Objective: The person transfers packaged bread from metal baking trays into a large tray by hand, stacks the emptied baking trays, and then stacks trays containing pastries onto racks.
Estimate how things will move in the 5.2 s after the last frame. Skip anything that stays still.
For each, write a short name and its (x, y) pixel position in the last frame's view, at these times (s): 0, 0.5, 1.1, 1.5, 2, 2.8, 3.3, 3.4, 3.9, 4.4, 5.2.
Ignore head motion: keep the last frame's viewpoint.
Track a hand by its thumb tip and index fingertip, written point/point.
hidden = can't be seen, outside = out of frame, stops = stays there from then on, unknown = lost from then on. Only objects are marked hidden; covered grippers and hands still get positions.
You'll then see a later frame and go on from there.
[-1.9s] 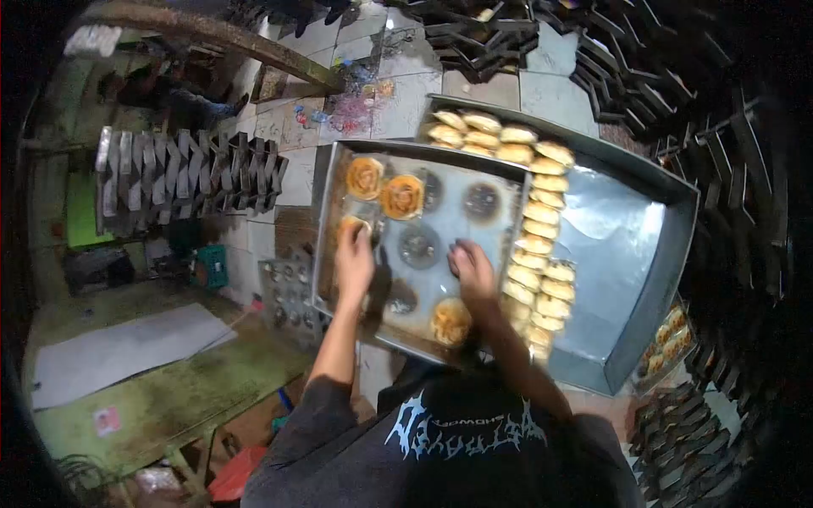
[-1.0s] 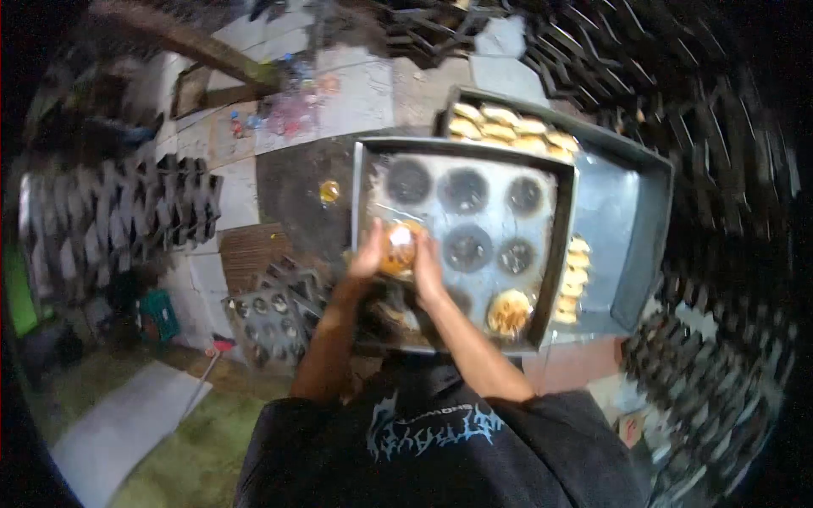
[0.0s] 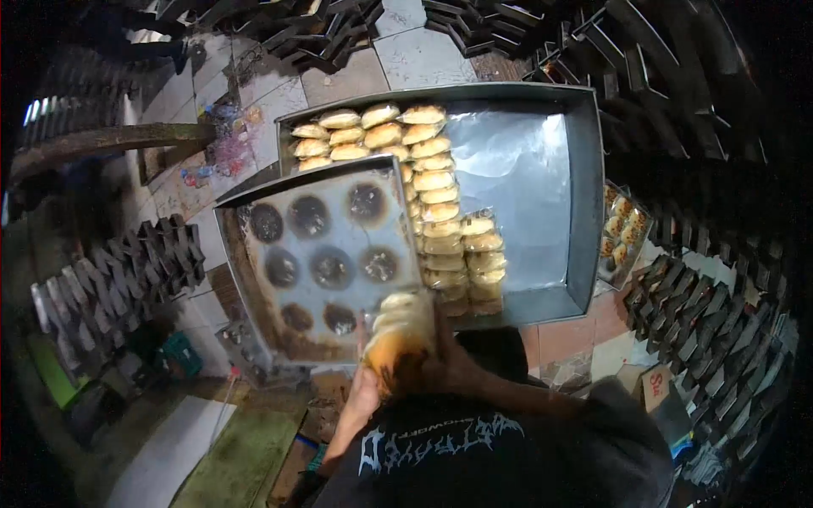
square metal baking tray: (324, 264) (324, 264) (324, 264) (324, 264) (324, 264) (324, 264) (324, 264) (324, 264) (325, 268) (257, 363) (266, 349)
stack of wrapped buns: (400, 340) (497, 179) (482, 165) (498, 165) (490, 167) (498, 177) (502, 168) (502, 171) hidden hidden hidden
left hand: (375, 339)/(381, 304) (467, 147)/(495, 162) (513, 221)/(494, 190) (506, 127)/(487, 128) (505, 147)/(481, 142) (518, 146)/(496, 150) (509, 162)/(497, 154) (454, 191)/(442, 177) (242, 318)/(254, 308) (269, 413)/(269, 413) (316, 383)/(320, 382)
right hand: (418, 356)/(428, 298) (506, 166)/(483, 160) (478, 128)/(474, 131) (510, 142)/(502, 135) (513, 160)/(512, 170) (519, 186)/(523, 187) (511, 164)/(506, 160) (527, 167)/(528, 163) (392, 310)/(411, 295) (242, 357)/(244, 352) (454, 363)/(463, 361)

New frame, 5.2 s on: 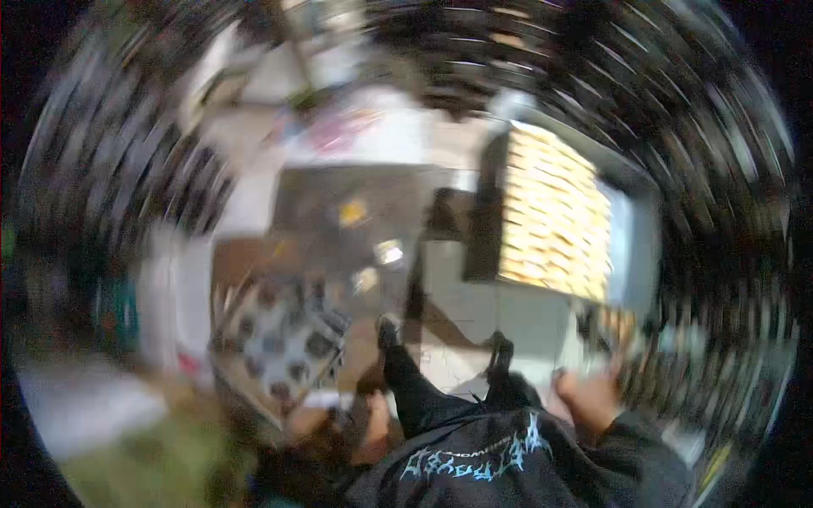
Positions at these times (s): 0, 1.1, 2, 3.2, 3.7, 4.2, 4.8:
square metal baking tray: (615, 333) (616, 328) (622, 357) (534, 231) stops
stack of wrapped buns: hidden hidden (611, 411) (515, 262) (536, 178) (579, 169) (612, 176)
left hand: (376, 385)/(375, 388) (588, 353)/(576, 349) (602, 344)/(590, 343) (509, 246)/(493, 247) (526, 153)/(510, 162) (572, 146)/(562, 161) (608, 172)/(591, 169)
right hand: (547, 370)/(551, 372) (619, 350)/(616, 349) (610, 456)/(606, 453) (529, 258)/(528, 266) (557, 170)/(546, 185) (597, 156)/(587, 176) (626, 173)/(612, 184)

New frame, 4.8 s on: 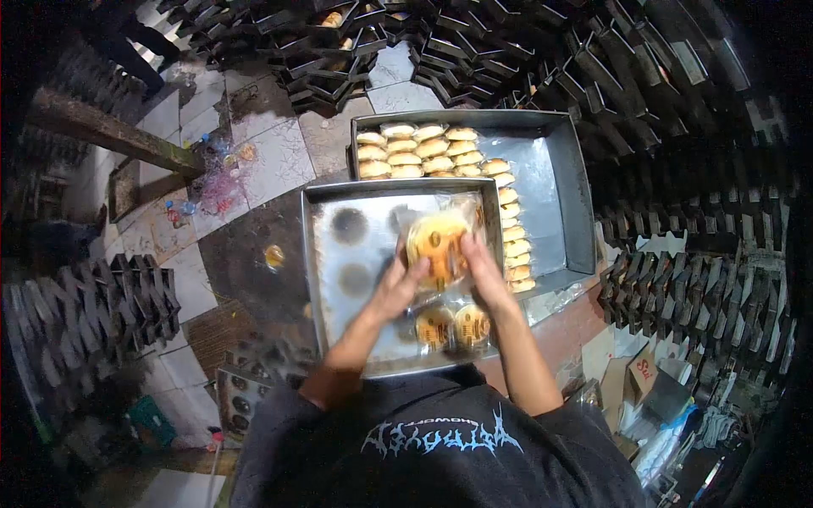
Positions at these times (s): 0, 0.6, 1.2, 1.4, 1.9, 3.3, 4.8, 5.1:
stack of wrapped buns: (438, 249) (422, 301) (531, 141) (487, 146) (480, 154) (490, 146) stops
stack of wrapped buns: hidden hidden (409, 273) (409, 273) (409, 273) (380, 291) (464, 271) (468, 195)
left hand: (424, 255)/(420, 225) (414, 299)/(411, 296) (521, 122)/(531, 129) (480, 122)/(478, 130) (541, 170)/(526, 166) (355, 299)/(356, 300) (440, 253)/(457, 252) (449, 176)/(467, 182)
right hand: (462, 233)/(464, 220) (451, 284)/(441, 260) (538, 125)/(527, 127) (493, 124)/(483, 131) (497, 128)/(492, 133) (397, 305)/(404, 300) (489, 246)/(488, 249) (491, 177)/(485, 183)

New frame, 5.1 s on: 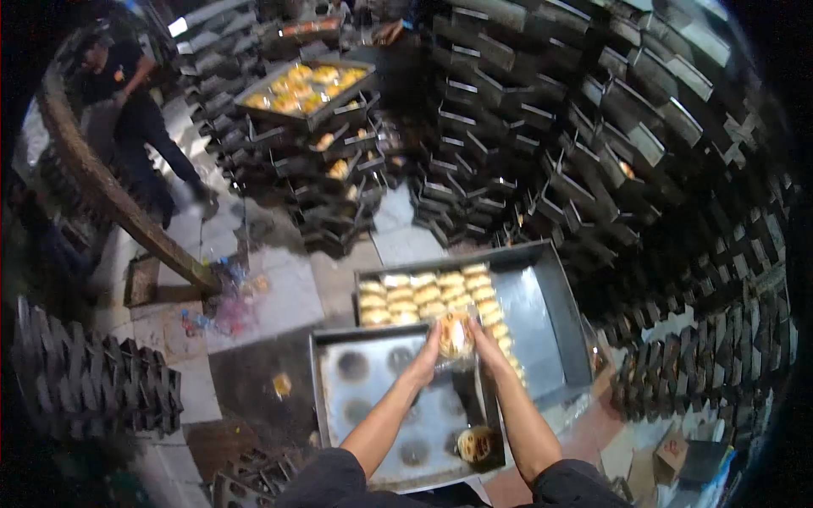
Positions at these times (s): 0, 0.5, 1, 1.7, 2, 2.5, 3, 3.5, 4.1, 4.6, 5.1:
square metal baking tray: (406, 406) (406, 406) (406, 406) (406, 406) (406, 406) (406, 406) (417, 405) (416, 402) (453, 376) (415, 401) (394, 423)
stack of wrapped buns: (455, 337) (447, 339) (565, 356) (532, 361) (539, 372) (539, 377) (535, 377) (535, 377) (535, 377) hidden hidden
single wrapped bun: (475, 444) (475, 444) (475, 444) (475, 444) (475, 444) (475, 444) (475, 444) (472, 434) (513, 351) hidden hidden
left hand: (435, 323)/(453, 325) (423, 332)/(435, 332) (560, 347)/(549, 357) (568, 369)/(555, 359) (540, 325)/(529, 327) (542, 336)/(531, 339) (416, 455)/(412, 451) (467, 429)/(467, 421) (494, 391)/(491, 394) (415, 463)/(410, 466) (314, 426)/(295, 420)
right hand: (472, 319)/(470, 324) (468, 319)/(474, 316) (588, 337)/(576, 328) (528, 331)/(528, 329) (526, 340)/(522, 345) (540, 338)/(529, 345) (524, 405)/(514, 393) (481, 429)/(488, 404) (511, 333)/(509, 341) (507, 323)/(508, 334) (425, 374)/(428, 380)

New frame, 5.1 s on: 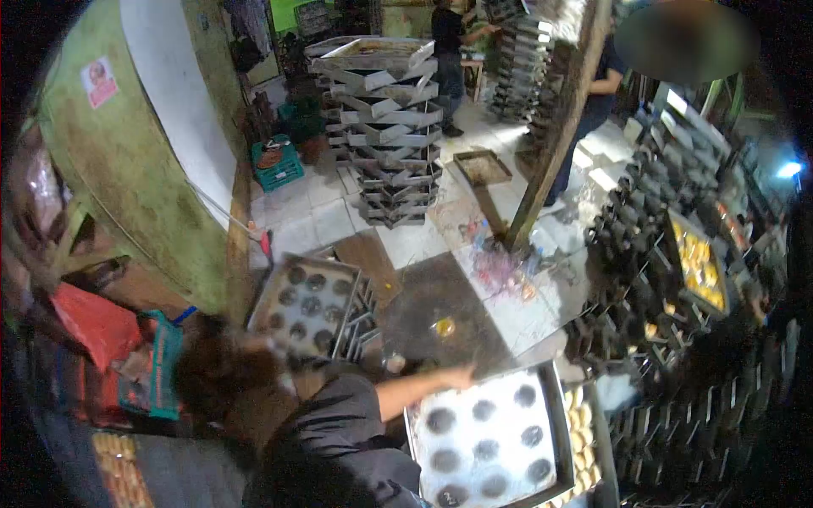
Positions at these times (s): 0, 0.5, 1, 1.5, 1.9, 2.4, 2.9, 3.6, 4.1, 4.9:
square metal baking tray: (489, 442) (440, 429) (322, 332) (319, 304) (314, 299) (309, 293) stops
left hand: (484, 378)/(474, 358) (378, 391)/(372, 390) (256, 343)/(258, 349) (273, 314)/(274, 321) (246, 358)/(249, 366) (269, 446)/(269, 450) outside/(407, 505) outside outside outside
right hand: (526, 457)/(515, 461) (474, 452)/(473, 450) (375, 429)/(382, 429) (287, 441)/(284, 448) (271, 476)/(272, 478) outside outside outside outside outside

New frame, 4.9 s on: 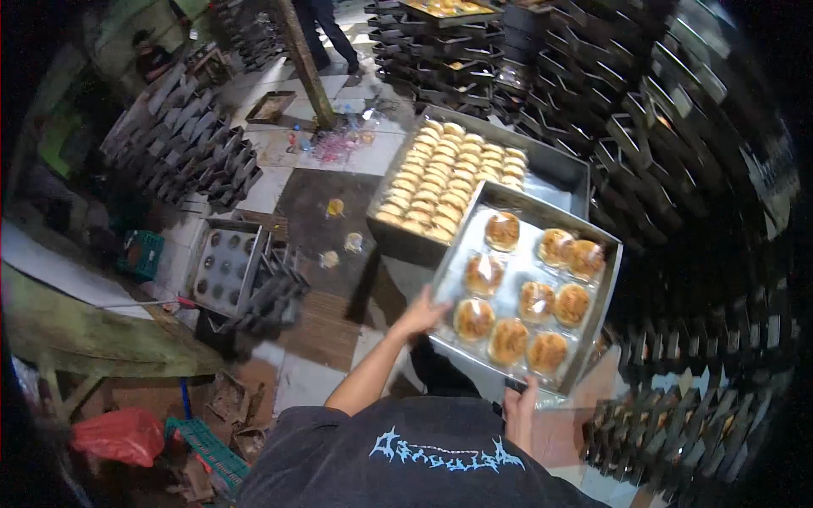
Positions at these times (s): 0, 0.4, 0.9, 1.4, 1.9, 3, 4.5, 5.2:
square metal baking tray: (526, 287) (417, 205) (414, 196) stops
stack of wrapped buns: (474, 319) (474, 319) (372, 234) (383, 247) (393, 165) (420, 200) (543, 198) (543, 196)
left hand: (436, 299)/(426, 285) (333, 205)/(333, 199) (368, 201)/(364, 210) (369, 191)/(368, 206) (372, 116)/(380, 134) (418, 168)/(416, 182) (555, 176)/(546, 177) (556, 178)/(548, 176)
right hand: (526, 373)/(524, 367) (429, 270)/(418, 271) (382, 208)/(394, 212) (385, 187)/(403, 201) (395, 131)/(408, 145) (441, 169)/(453, 188) (560, 198)/(552, 206) (563, 201)/(557, 207)

